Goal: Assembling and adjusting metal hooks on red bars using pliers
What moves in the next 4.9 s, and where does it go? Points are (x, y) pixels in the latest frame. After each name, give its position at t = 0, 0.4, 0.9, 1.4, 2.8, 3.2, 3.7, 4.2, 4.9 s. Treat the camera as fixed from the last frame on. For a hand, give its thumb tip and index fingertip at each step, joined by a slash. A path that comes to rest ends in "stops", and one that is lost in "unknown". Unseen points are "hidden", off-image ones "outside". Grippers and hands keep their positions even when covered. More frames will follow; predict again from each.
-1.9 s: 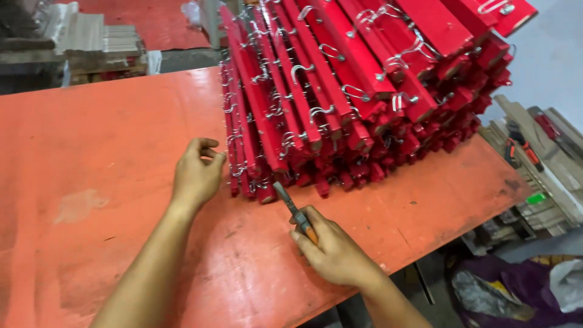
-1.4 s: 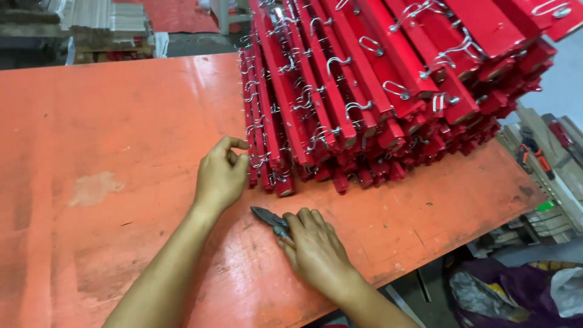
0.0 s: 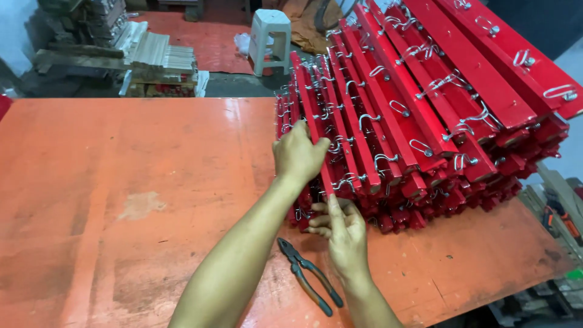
pliers with dark teal and orange handles: (305, 272) (305, 272) (305, 272) (305, 272) (305, 272) (305, 272) (305, 272) (296, 267) (231, 235)
red bar with metal hooks: (312, 124) (309, 123) (294, 138) (257, 208) (220, 306) (213, 312) (202, 313) (212, 312) (202, 317)
left hand: (324, 139)/(312, 137) (317, 141)/(303, 143) (299, 155)/(289, 163) (246, 252)/(262, 239) (146, 198)/(173, 200) (164, 214)/(189, 208) (182, 234)/(179, 215) (198, 234)/(195, 213) (183, 245)/(181, 221)
right hand: (332, 198)/(326, 204) (324, 201)/(323, 191) (305, 226)/(318, 202) (274, 200)/(257, 199) (221, 325)/(223, 310) outside/(221, 323) (261, 295)/(271, 261) (287, 279)/(299, 261) (235, 239)/(221, 232)

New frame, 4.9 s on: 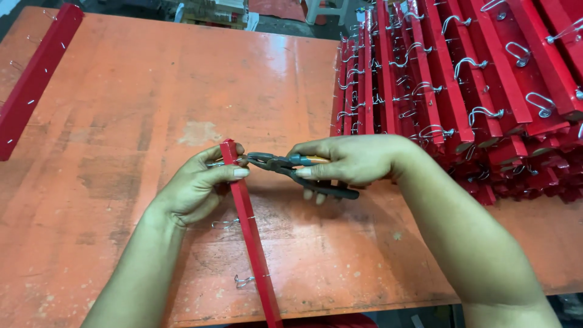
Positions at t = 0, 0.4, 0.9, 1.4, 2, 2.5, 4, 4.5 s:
pliers with dark teal and orange handles: (296, 169) (289, 169) (287, 168) (289, 164) (262, 202) (278, 197) (298, 196) (293, 194)
red bar with metal hooks: (253, 244) (255, 244) (252, 247) (255, 248) (248, 246) (257, 244) (283, 233) (276, 232)
left hand: (245, 174)/(242, 151) (246, 173)/(244, 149) (242, 177)/(242, 152) (247, 174)/(246, 151) (236, 173)/(237, 151) (245, 164)/(245, 149) (252, 174)/(260, 187) (263, 175)/(276, 168)
right hand: (300, 174)/(282, 168) (294, 172)/(275, 161) (291, 172)/(275, 165) (289, 166)/(282, 170) (264, 190)/(251, 206) (270, 198)/(267, 210) (279, 220)/(282, 207) (272, 228)/(275, 200)

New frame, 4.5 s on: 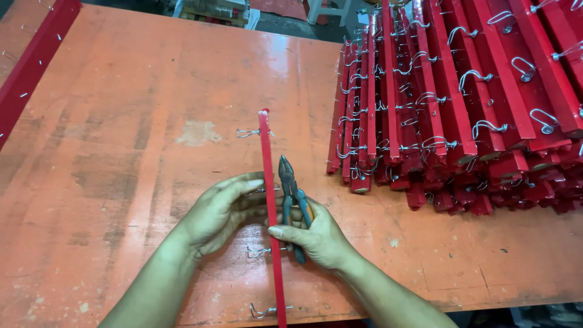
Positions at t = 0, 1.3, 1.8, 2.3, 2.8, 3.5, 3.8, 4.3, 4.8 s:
pliers with dark teal and orange handles: (293, 200) (282, 208) (309, 217) (307, 217) (281, 240) (274, 243) (297, 203) (302, 171) (312, 179)
red bar with metal hooks: (275, 239) (263, 253) (260, 257) (260, 255) (248, 252) (255, 250) (276, 210) (268, 184) (248, 173)
left hand: (264, 181)/(277, 173) (280, 218)/(271, 186) (269, 224)/(262, 192) (269, 221)/(262, 188) (252, 213)/(245, 189) (253, 194)/(249, 180) (252, 188)/(253, 175) (288, 206)/(283, 168) (272, 208)/(262, 172)
right hand: (271, 234)/(275, 205) (265, 248)/(266, 217) (315, 227)/(311, 234) (310, 221)/(312, 232) (282, 221)/(283, 252) (257, 281)/(263, 256) (275, 234)/(293, 227) (273, 212)/(281, 169) (308, 196)/(303, 199)

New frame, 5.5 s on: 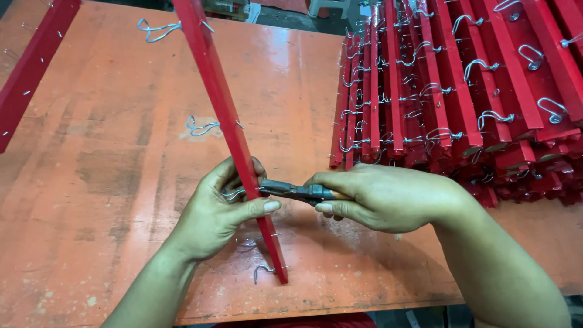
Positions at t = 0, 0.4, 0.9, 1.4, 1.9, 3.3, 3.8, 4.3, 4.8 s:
pliers with dark teal and orange handles: (310, 193) (307, 190) (281, 222) (293, 188) (281, 158) (284, 187) (271, 198) (287, 195) (282, 198)
red bar with metal hooks: (244, 169) (241, 169) (229, 169) (236, 164) (250, 171) (274, 221) (259, 228) (245, 236) (242, 237)
left hand: (274, 204)/(261, 170) (272, 205)/(256, 170) (261, 200)/(246, 172) (240, 162)/(239, 152) (260, 158)/(241, 153) (247, 177)/(251, 167) (200, 134)/(247, 133) (237, 160)/(240, 142) (232, 162)/(240, 141)
right hand: (323, 206)/(313, 202) (315, 202)/(325, 208) (287, 208)/(288, 248) (281, 212)/(281, 181) (256, 201)/(255, 157) (264, 196)/(271, 200) (252, 203)/(259, 209) (285, 199)/(278, 204) (284, 198)/(278, 207)

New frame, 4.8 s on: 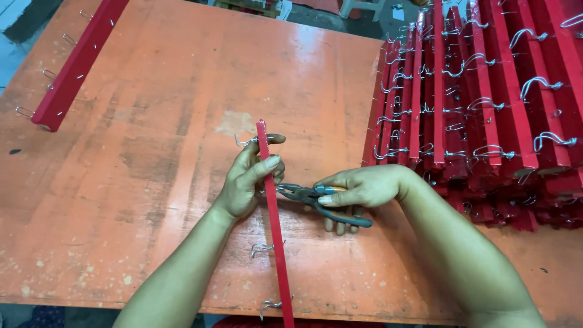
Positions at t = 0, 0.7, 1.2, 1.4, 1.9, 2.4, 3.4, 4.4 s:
pliers with dark teal and orange handles: (317, 200) (318, 198) (314, 200) (302, 218) (313, 214) (305, 190) (296, 195) (303, 172)
red bar with metal hooks: (277, 235) (273, 234) (273, 233) (271, 230) (284, 231) (289, 230) (284, 235) (270, 244)
left hand: (275, 161)/(282, 140) (272, 161)/(280, 139) (265, 155)/(274, 139) (262, 150)/(271, 137) (264, 145)/(266, 127) (260, 137)/(264, 122) (244, 107)/(268, 119) (251, 127)/(257, 140)
right hand: (320, 201)/(312, 209) (322, 201)/(318, 210) (308, 190)/(316, 216) (300, 202)/(301, 239) (306, 207)/(302, 222) (281, 217)/(285, 196) (281, 225)/(289, 210) (303, 179)/(290, 181)

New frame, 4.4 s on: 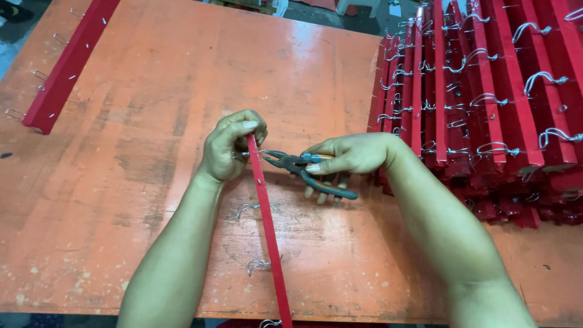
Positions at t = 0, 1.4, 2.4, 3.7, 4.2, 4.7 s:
pliers with dark teal and orange handles: (304, 170) (277, 192) (247, 170) (188, 106) (201, 104) (249, 101)
red bar with metal hooks: (271, 244) (266, 241) (235, 200) (170, 133) (185, 134) (247, 135)
red bar with metal hooks: (74, 56) (74, 56) (74, 56) (69, 46) (96, 66) (124, 77)
left hand: (250, 126)/(257, 138) (242, 123)/(247, 132) (169, 92)/(180, 91) (61, 116)/(29, 104) (155, 114)/(157, 112) (196, 124)/(202, 107)
right hand: (304, 178)/(291, 180) (281, 177)/(267, 203) (229, 182)/(240, 185) (165, 102)/(180, 114) (176, 100)/(192, 112) (228, 106)/(240, 114)

